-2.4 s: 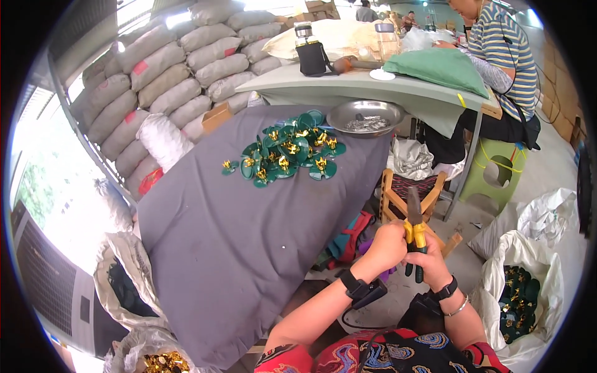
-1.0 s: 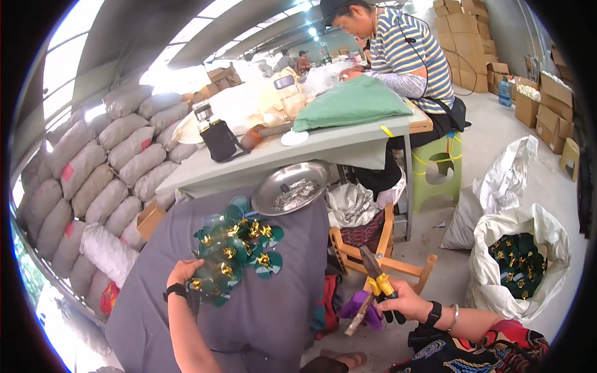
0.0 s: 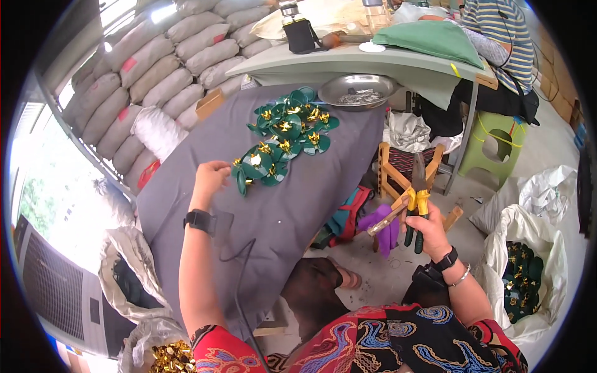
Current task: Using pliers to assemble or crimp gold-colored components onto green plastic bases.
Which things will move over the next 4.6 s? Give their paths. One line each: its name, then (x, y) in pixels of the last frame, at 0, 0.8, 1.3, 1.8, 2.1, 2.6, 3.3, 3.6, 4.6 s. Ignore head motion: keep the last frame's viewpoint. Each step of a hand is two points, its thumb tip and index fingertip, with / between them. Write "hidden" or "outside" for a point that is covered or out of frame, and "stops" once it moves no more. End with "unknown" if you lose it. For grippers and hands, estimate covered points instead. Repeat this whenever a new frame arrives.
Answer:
yellow-handled pliers: (418, 199) (438, 206) (465, 186) (404, 194) (396, 199) (389, 203) (416, 172) (387, 200) (560, 245)
short wooden stick: (387, 220) (408, 220) (435, 195) (400, 193) (399, 188) (395, 191) (391, 191) (390, 186) (544, 215)
green base with gold fitting: hidden (286, 159) (371, 214) (385, 213) (385, 213) (388, 213) (393, 213) hidden hidden
left hand: (228, 166)/(229, 164) (277, 165)/(282, 155) (364, 214)/(365, 212) (379, 215)/(381, 213) (381, 214)/(382, 212) (393, 213)/(390, 207) (393, 208)/(390, 202) (393, 211)/(390, 203) (495, 208)/(496, 182)
right hand: (408, 220)/(405, 203) (425, 222)/(426, 205) (450, 201)/(452, 185) (402, 208)/(403, 188) (396, 210)/(396, 190) (395, 217)/(392, 194) (422, 195)/(420, 168) (389, 215)/(385, 196) (541, 246)/(560, 221)

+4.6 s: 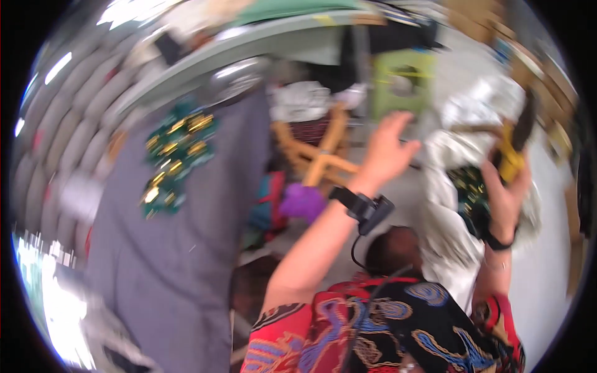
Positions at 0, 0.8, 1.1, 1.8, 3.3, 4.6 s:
yellow-handled pliers: (511, 154) (379, 149) (391, 161) (292, 172) (329, 204) (353, 139)
short wooden stick: (476, 129) (357, 132) (374, 186) (297, 159) hidden (327, 160)
green base with gold fitting: (154, 197) (140, 187) (283, 168) (301, 189) (371, 151) hidden
green base with gold fitting: (166, 201) (166, 201) (166, 201) (166, 201) hidden (264, 179)
left hand: (412, 141)/(403, 114) (135, 184)/(133, 183) (284, 171)/(274, 156) (304, 191)/(289, 176) (358, 158)/(354, 142) (259, 176)/(256, 169)
right hand: (485, 163)/(500, 128) (368, 165)/(361, 132) (377, 173)/(375, 145) (301, 186)/(288, 165) (349, 215)/(348, 178) (346, 162)/(339, 128)

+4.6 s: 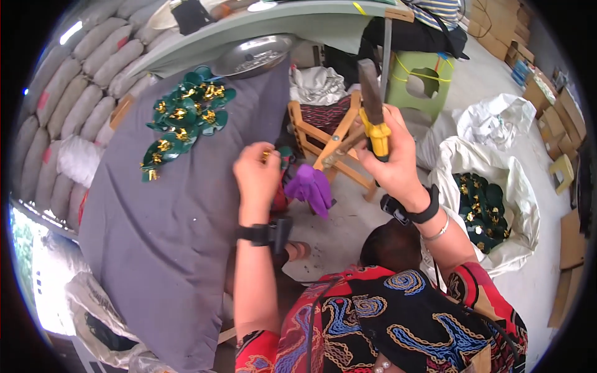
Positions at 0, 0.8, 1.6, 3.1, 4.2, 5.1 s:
yellow-handled pliers: (376, 129) (300, 159) (319, 133) (342, 158) (305, 159) (322, 126)
short wooden stick: (347, 145) (307, 142) (313, 151) (330, 166) (307, 139) (309, 153)
green base with gold fitting: (277, 158) (301, 176) (311, 169) hidden hidden hidden
green base with gold fitting: (155, 158) (155, 158) (155, 158) (155, 158) (303, 176) (313, 172)
left hand: (272, 154)/(270, 147) (312, 175)/(305, 169) (312, 171)/(307, 164) (150, 171)/(149, 162) (295, 174)/(293, 178) (312, 168)/(304, 162)
right hand: (365, 150)/(363, 116) (307, 167)/(292, 146) (325, 148)/(315, 123) (340, 177)/(331, 152) (311, 167)/(299, 147) (347, 134)/(335, 117)

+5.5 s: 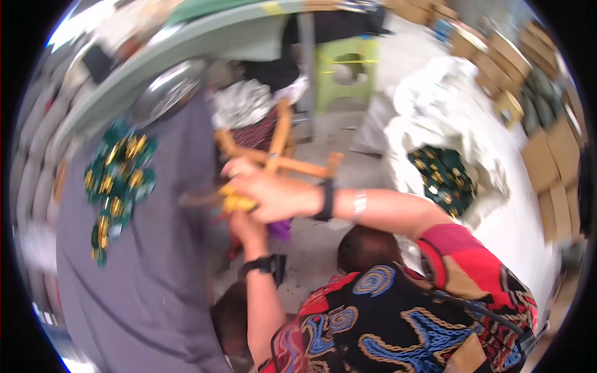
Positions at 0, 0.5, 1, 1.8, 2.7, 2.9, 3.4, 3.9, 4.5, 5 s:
yellow-handled pliers: (231, 200) (321, 277) (305, 187) (296, 151) (240, 201) (250, 79) (252, 184) (278, 261) (293, 195) (269, 207)
short wooden stick: (264, 190) (317, 215) (282, 213) (271, 182) (248, 171) (249, 180) (255, 182) (275, 188) (280, 200) (268, 177)
green base with gold fitting: (314, 178) (398, 139) hidden hidden hidden hidden hidden hidden hidden hidden
green base with gold fitting: (115, 213) (115, 210) (114, 208) (174, 196) (263, 210) (260, 205) (261, 204) (340, 151) hidden hidden
left hand: (256, 200)/(252, 197) (359, 126)/(347, 107) (115, 203)/(109, 200) (170, 196)/(164, 189) (258, 203)/(250, 201) (259, 200)/(247, 195) (256, 200)/(248, 194) (321, 143)/(316, 133) (136, 189)/(131, 181) (110, 233)/(103, 230)
right hand: (247, 210)/(233, 191) (338, 273)/(327, 247) (303, 208)/(289, 177) (292, 176)/(280, 146) (252, 204)/(226, 191) (257, 110)/(238, 76) (269, 195)/(247, 174) (313, 250)/(297, 220) (293, 213)/(280, 176) (276, 219)/(260, 190)

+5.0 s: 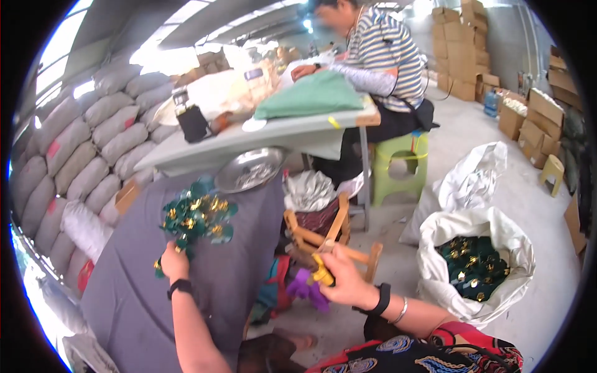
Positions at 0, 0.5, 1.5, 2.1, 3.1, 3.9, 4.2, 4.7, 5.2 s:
yellow-handled pliers: (319, 270) (339, 247) (302, 258) (310, 220) (286, 260) (326, 261) (316, 270) (333, 229) (301, 259)
short wooden stick: (324, 250) (324, 255) (308, 241) (305, 250) (298, 232) (319, 269) (327, 244) (324, 239) (304, 241)
green base with gold fitting: (182, 248) (263, 245) (303, 269) (310, 270) hidden hidden hidden hidden hidden
green base with gold fitting: (183, 254) (183, 254) (183, 254) (183, 254) (183, 254) (171, 261) (167, 263) (301, 271) (304, 273)
left hand: (182, 251)/(176, 246) (260, 248)/(255, 236) (311, 273)/(300, 257) (313, 267)/(306, 265) (326, 249)/(326, 241) (190, 243)/(178, 236) (165, 266)/(157, 262) (292, 269)/(288, 262) (301, 271)/(296, 267)
right hand: (322, 281)/(316, 257) (335, 257)/(333, 232) (308, 266)/(298, 249) (319, 234)/(304, 212) (305, 267)/(299, 250) (326, 273)/(321, 248) (320, 282)/(315, 259) (332, 243)/(326, 222) (309, 266)/(298, 249)

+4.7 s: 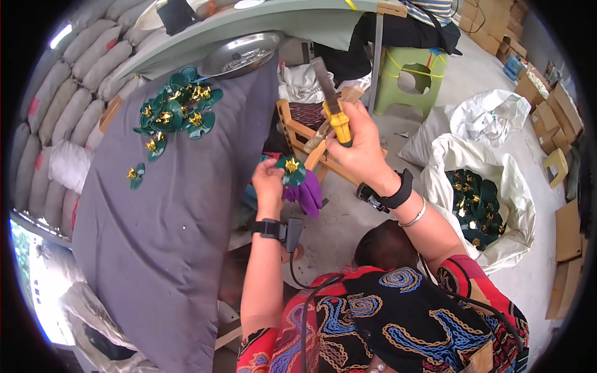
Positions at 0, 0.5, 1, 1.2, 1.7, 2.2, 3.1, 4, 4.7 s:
yellow-handled pliers: (337, 118) (292, 156) (292, 160) (333, 56) (289, 152) (317, 208) (346, 158) (346, 134) (300, 158)
short wooden stick: (325, 131) (297, 134) (294, 147) (298, 147) (307, 147) (332, 146) (328, 165) (329, 150) (304, 140)
green base with gold fitting: (291, 170) (299, 175) (302, 176) (308, 172) (342, 156) (386, 137) hidden hidden hidden
green base with gold fitting: (136, 174) (136, 174) (136, 174) (136, 174) (136, 174) (136, 174) hidden (236, 123) (302, 172)
left hand: (281, 168)/(276, 159) (291, 171)/(284, 167) (298, 172)/(294, 161) (304, 165)/(297, 156) (301, 166)/(297, 158) (388, 128)/(386, 114) (142, 154)/(136, 157) (234, 128)/(224, 111) (305, 174)/(292, 156)
right hand: (334, 136)/(328, 109) (301, 164)/(289, 143) (300, 168)/(282, 147) (328, 82)/(319, 36) (297, 166)/(288, 141) (342, 211)/(338, 175) (339, 177)/(332, 147) (339, 153)/(335, 127) (304, 169)/(292, 144)

